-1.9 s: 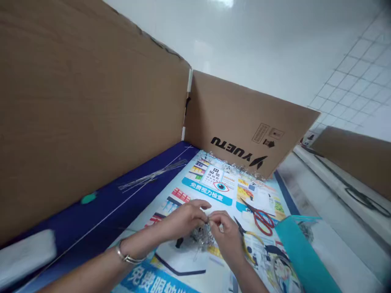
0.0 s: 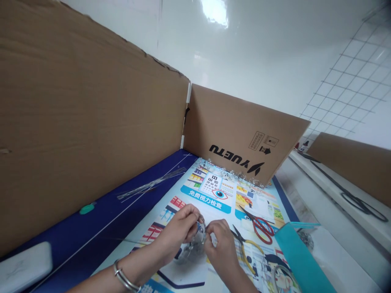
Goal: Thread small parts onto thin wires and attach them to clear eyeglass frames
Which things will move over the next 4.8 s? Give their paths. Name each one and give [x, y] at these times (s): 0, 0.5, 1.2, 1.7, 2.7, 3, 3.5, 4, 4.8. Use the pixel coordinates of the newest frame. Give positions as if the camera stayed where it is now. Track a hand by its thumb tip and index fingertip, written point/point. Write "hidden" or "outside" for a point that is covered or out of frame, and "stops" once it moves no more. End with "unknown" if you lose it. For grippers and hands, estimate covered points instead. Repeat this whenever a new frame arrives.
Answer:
clear beaded wire cluster: [195, 241] [194, 243] [194, 245] [200, 249] [199, 245] [196, 249] [196, 250] [195, 255] [196, 251]
left hand: [201, 214]/[200, 220] [203, 218]/[202, 223] [202, 224]/[208, 211] [205, 231]/[209, 204] [201, 229]/[208, 217] [197, 230]/[206, 223] [198, 230]/[205, 221] [199, 234]/[207, 225] [197, 231]/[205, 228]
right hand: [212, 236]/[209, 237] [211, 236]/[207, 236] [210, 239]/[206, 242] [214, 233]/[208, 232] [210, 235]/[205, 228] [208, 237]/[205, 229] [208, 239]/[203, 231] [208, 240]/[207, 247] [210, 239]/[203, 237]

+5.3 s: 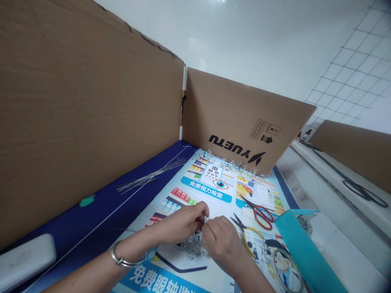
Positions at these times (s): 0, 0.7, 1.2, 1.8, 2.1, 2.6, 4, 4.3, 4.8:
clear beaded wire cluster: [194, 243] [200, 238] [202, 240] [204, 233] [201, 234] [201, 237] [198, 248] [200, 248] [199, 244]
left hand: [198, 223]/[207, 220] [202, 219]/[206, 219] [203, 222]/[208, 222] [204, 215]/[205, 218] [201, 208]/[201, 209] [207, 216]/[208, 215] [206, 220]/[200, 218] [208, 225]/[205, 224] [208, 224]/[208, 221]
right hand: [207, 232]/[205, 238] [213, 222]/[207, 221] [213, 227]/[212, 227] [216, 226]/[213, 229] [217, 228]/[213, 230] [212, 225]/[208, 221] [206, 237]/[205, 232] [205, 235]/[205, 231] [208, 239]/[206, 226]

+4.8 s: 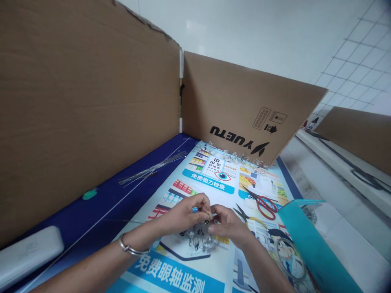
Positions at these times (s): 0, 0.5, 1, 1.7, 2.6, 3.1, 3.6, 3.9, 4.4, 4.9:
clear beaded wire cluster: [200, 235] [205, 226] [206, 222] [206, 204] [209, 205] [212, 203] [213, 202] [214, 203] [212, 199] [214, 203]
left hand: [209, 216]/[210, 213] [185, 226]/[200, 203] [191, 229]/[199, 211] [196, 204]/[196, 197] [201, 207]/[199, 195] [203, 203]/[199, 195] [202, 204]/[199, 195] [202, 205]/[202, 200] [200, 201]/[201, 196] [203, 205]/[204, 202]
right hand: [210, 231]/[208, 217] [220, 245]/[212, 208] [217, 236]/[214, 210] [224, 207]/[223, 198] [220, 210]/[224, 199] [225, 211]/[226, 195] [227, 209]/[225, 194] [229, 208]/[226, 194] [222, 214]/[225, 189] [225, 212]/[227, 190]

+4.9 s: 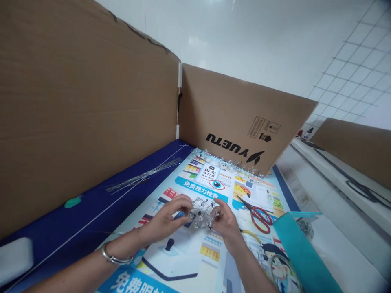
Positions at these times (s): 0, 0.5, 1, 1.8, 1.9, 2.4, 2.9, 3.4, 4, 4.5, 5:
left hand: [190, 216]/[191, 213] [187, 217]/[189, 208] [186, 214]/[186, 202] [182, 218]/[189, 199] [182, 218]/[190, 200] [180, 213]/[186, 207] [183, 209]/[190, 205] [184, 207]/[191, 208] [184, 211]/[192, 212] stops
right hand: [214, 225]/[217, 200] [213, 223]/[218, 208] [214, 217]/[215, 210] [214, 217]/[216, 212] [213, 216]/[215, 211] [212, 217]/[215, 208] [215, 218]/[220, 208] [217, 219]/[222, 199] [214, 221]/[217, 201] [217, 217]/[217, 205] [219, 220]/[220, 216]

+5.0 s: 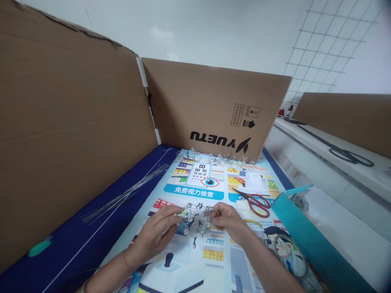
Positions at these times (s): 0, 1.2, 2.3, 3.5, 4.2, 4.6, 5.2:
clear beaded wire cluster: [197, 219] [196, 212] [198, 216] [194, 214] [192, 212] [180, 208] [188, 155]
left hand: [174, 222]/[181, 221] [176, 219]/[182, 217] [177, 221]/[181, 221] [174, 218]/[179, 216] [173, 220]/[182, 216] [165, 206]/[170, 196] [184, 150]/[183, 148]
right hand: [213, 220]/[215, 215] [217, 214]/[214, 203] [219, 219]/[214, 204] [210, 218]/[211, 204] [212, 220]/[210, 204] [213, 221]/[210, 205] [218, 225]/[209, 223]

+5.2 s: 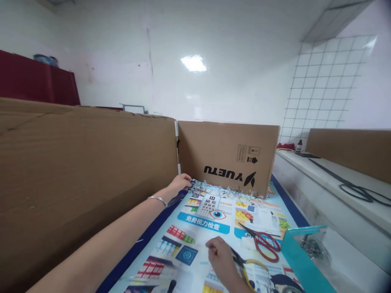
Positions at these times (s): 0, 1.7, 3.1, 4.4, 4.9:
clear beaded wire cluster: [197, 186] [198, 193] [207, 198] hidden [209, 201]
left hand: [193, 182]/[193, 180] [194, 195]/[197, 190] [201, 200]/[206, 199] unknown

